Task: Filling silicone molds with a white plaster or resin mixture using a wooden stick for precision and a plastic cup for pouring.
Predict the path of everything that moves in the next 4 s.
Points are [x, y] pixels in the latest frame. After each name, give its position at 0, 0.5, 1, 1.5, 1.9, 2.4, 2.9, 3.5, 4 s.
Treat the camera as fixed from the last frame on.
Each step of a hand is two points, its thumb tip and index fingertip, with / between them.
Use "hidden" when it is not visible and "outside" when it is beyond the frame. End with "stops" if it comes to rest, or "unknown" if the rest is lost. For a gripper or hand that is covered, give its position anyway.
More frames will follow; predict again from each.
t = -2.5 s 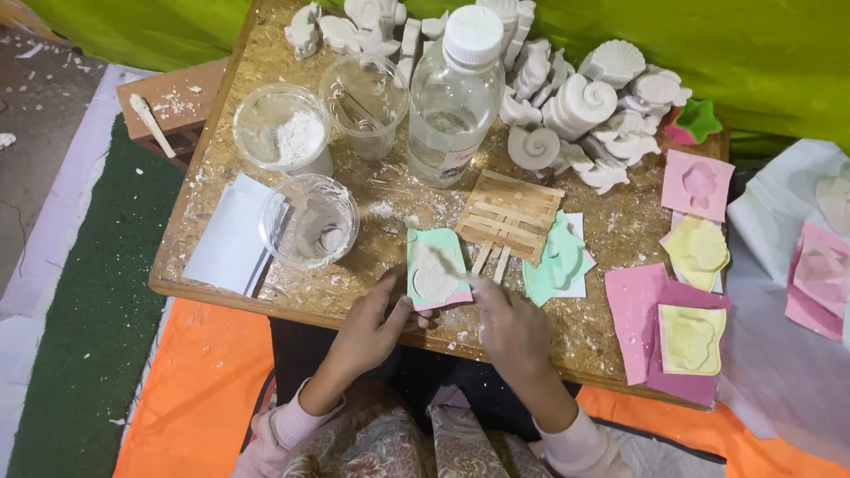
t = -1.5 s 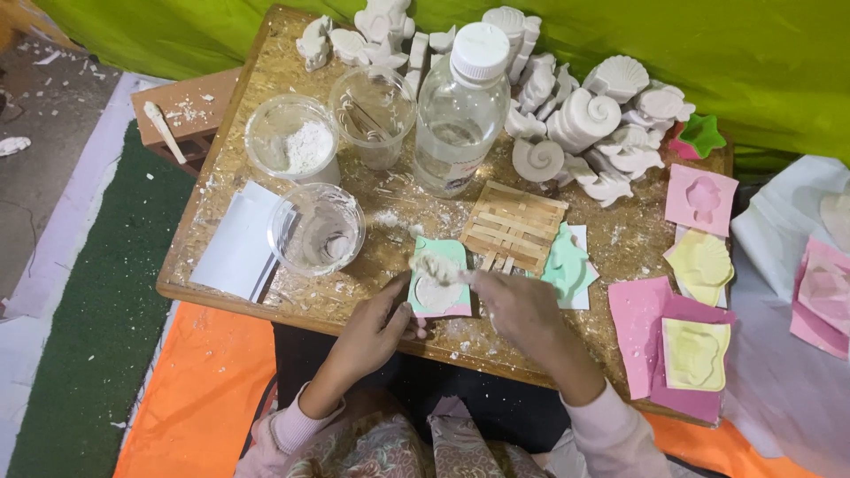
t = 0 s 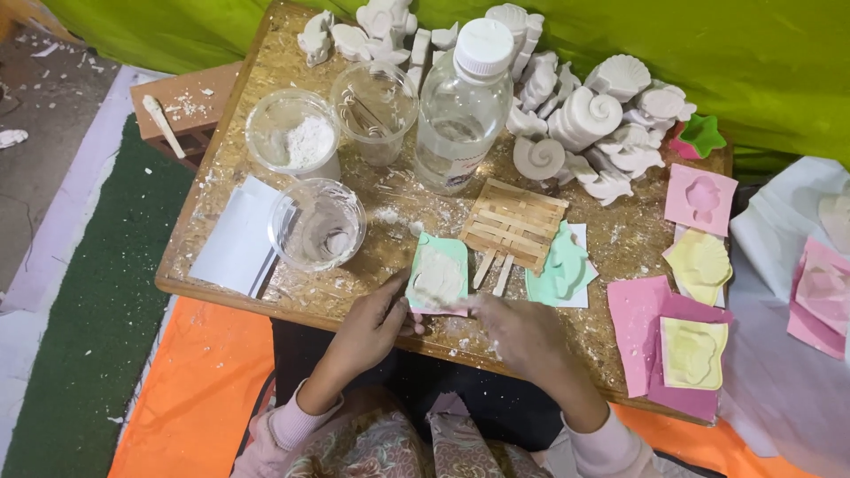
plaster-coated wooden stick: [449, 303] [460, 281] [467, 282] [449, 295] [439, 293] [429, 298] [428, 297] [431, 299] [454, 254]
left hand: [402, 301]/[412, 271] [402, 301]/[412, 272] [404, 298]/[415, 268] [405, 296]/[413, 271] [403, 297]/[412, 282] [399, 295]/[393, 313] [401, 294]/[400, 315] [401, 291]/[398, 309] [393, 279]/[398, 284]
right hand: [485, 308]/[484, 313] [495, 295]/[491, 301] [506, 305]/[508, 297] [473, 310]/[472, 313] [460, 312]/[462, 317] [459, 323]/[445, 309] [446, 320]/[445, 302] [471, 318]/[456, 304] [488, 273]/[475, 262]

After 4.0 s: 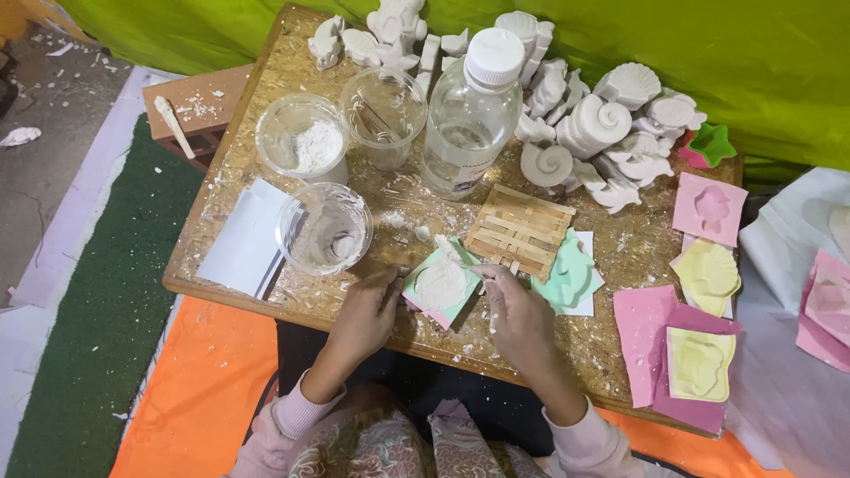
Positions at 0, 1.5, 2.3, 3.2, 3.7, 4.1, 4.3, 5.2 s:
plaster-coated wooden stick: [460, 259] [437, 262] [436, 262] [482, 249] [458, 275] [460, 275] [450, 283] [477, 268]
left hand: [397, 283]/[403, 288] [413, 284]/[403, 274] [399, 273]/[397, 251] [420, 303]/[404, 263] [402, 292]/[397, 263] [403, 294]/[400, 265] stops
right hand: [493, 279]/[480, 267] [469, 283]/[461, 270] [464, 277]/[458, 270] [512, 267]/[499, 256] [492, 296]/[476, 291] [498, 292]/[485, 293] [492, 302]/[471, 293] [506, 289]/[498, 288]

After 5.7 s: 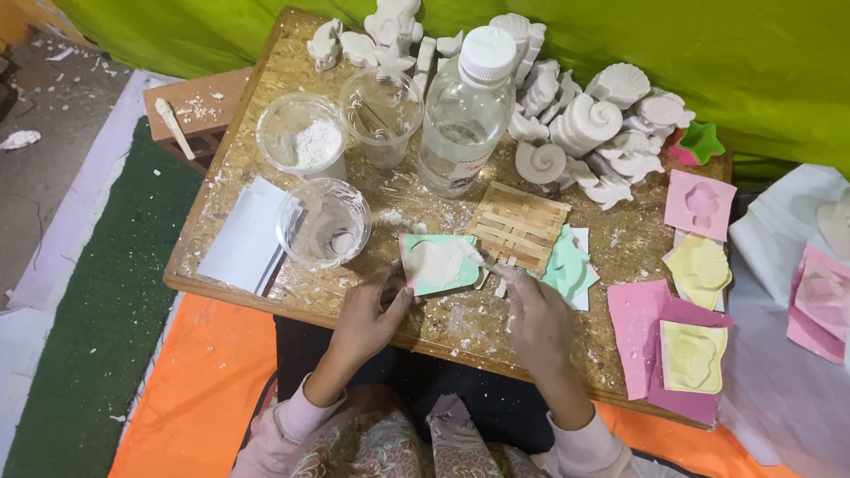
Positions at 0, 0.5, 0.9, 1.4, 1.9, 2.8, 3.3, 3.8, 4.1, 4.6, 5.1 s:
plaster-coated wooden stick: [485, 263] [457, 302] [477, 297] [429, 300] [492, 257] [445, 282] [438, 276] [436, 273] [436, 282] [442, 269] [431, 268]
left hand: [407, 287]/[404, 267] [412, 290]/[404, 289] [417, 294]/[409, 276] [416, 300]/[412, 288] [408, 278]/[402, 274] [405, 280]/[405, 294] [399, 280]/[399, 279] [395, 281]/[398, 280] [393, 281]/[397, 281] [394, 282]/[398, 279] [395, 283]/[391, 285]
right hand: [513, 284]/[502, 272] [488, 326]/[487, 309] [500, 320]/[489, 302] [452, 327]/[444, 308] [513, 287]/[492, 274] [468, 299]/[461, 288] [468, 293]/[457, 282] [473, 282]/[465, 284] [478, 285]/[463, 288] [477, 269]/[469, 276] [472, 264]/[465, 269]

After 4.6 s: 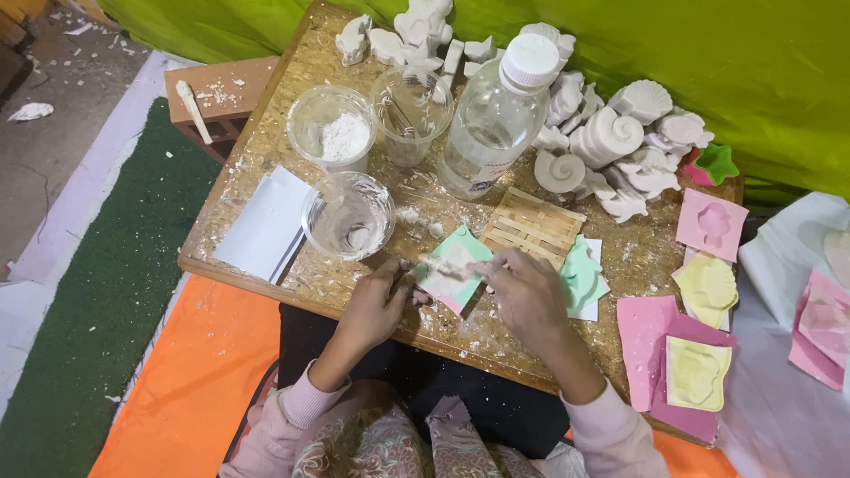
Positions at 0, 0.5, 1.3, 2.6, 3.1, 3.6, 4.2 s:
plaster-coated wooden stick: [458, 271] [446, 268] [454, 270] [469, 261] [465, 244] [464, 242] [462, 282]
right hand: [493, 272]/[484, 279] [488, 268]/[480, 272] [493, 273]/[485, 276] [497, 268]/[488, 270] [494, 255]/[486, 250] [494, 255]/[484, 250] [499, 292]/[486, 294]

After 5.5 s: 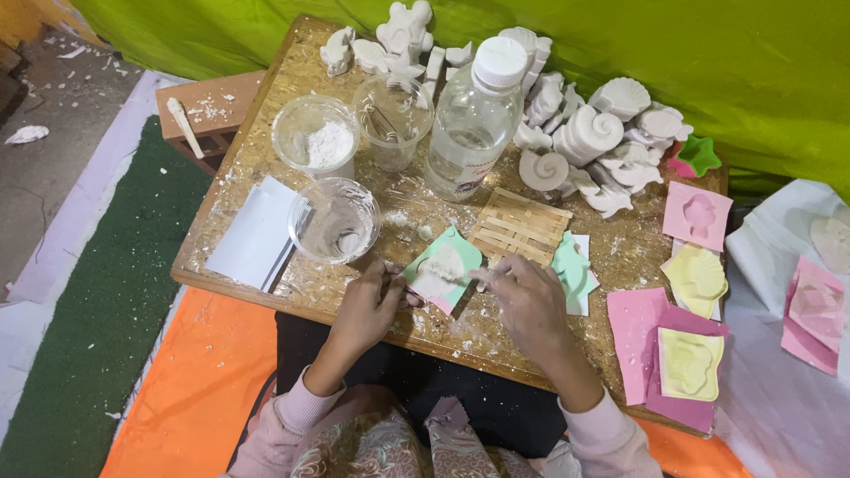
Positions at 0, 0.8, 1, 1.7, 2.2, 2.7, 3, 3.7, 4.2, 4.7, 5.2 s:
plaster-coated wooden stick: [456, 276] [441, 293] [465, 275] [462, 300] [438, 309] [459, 316] [437, 315] [459, 268] [457, 263] [453, 256] [447, 259]
right hand: [496, 279]/[486, 281] [480, 296]/[471, 304] [503, 291]/[490, 295] [488, 318]/[486, 308] [467, 342]/[459, 324] [473, 344]/[471, 323] [455, 347]/[453, 326] [481, 284]/[470, 275] [489, 275]/[483, 280] [485, 267]/[486, 270] [484, 264]/[482, 269]

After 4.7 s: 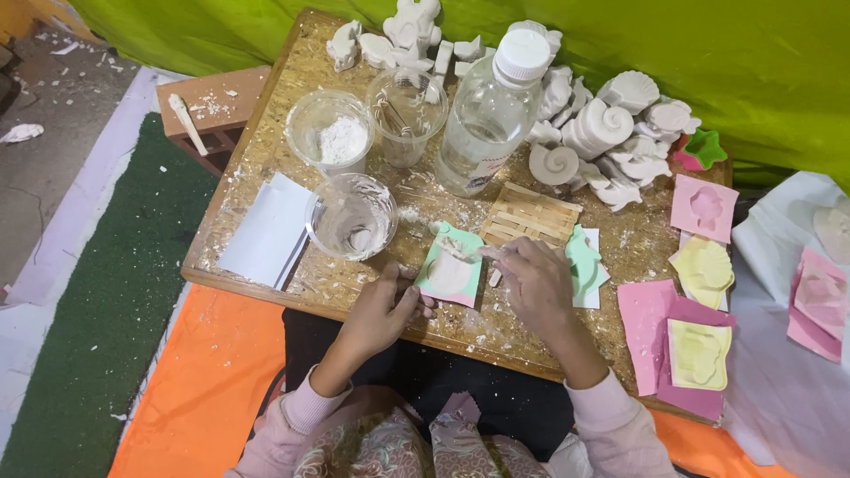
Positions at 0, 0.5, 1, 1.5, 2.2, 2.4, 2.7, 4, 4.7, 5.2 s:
plaster-coated wooden stick: [467, 251] [462, 253] [467, 267] [468, 281] [461, 242] [465, 227] [450, 240] [461, 236] [458, 234] [455, 263]
left hand: [416, 287]/[414, 287] [416, 288]/[417, 285] [417, 287]/[415, 287] [415, 284]/[411, 287] [426, 293]/[430, 266] stops
right hand: [500, 261]/[500, 264] [499, 258]/[496, 263] [502, 271]/[499, 276] [514, 278]/[504, 286] [491, 253]/[475, 249] [495, 245]/[479, 239] [480, 250]/[465, 248] [494, 246]/[487, 246] [488, 245]/[472, 238] [493, 260]/[482, 264]

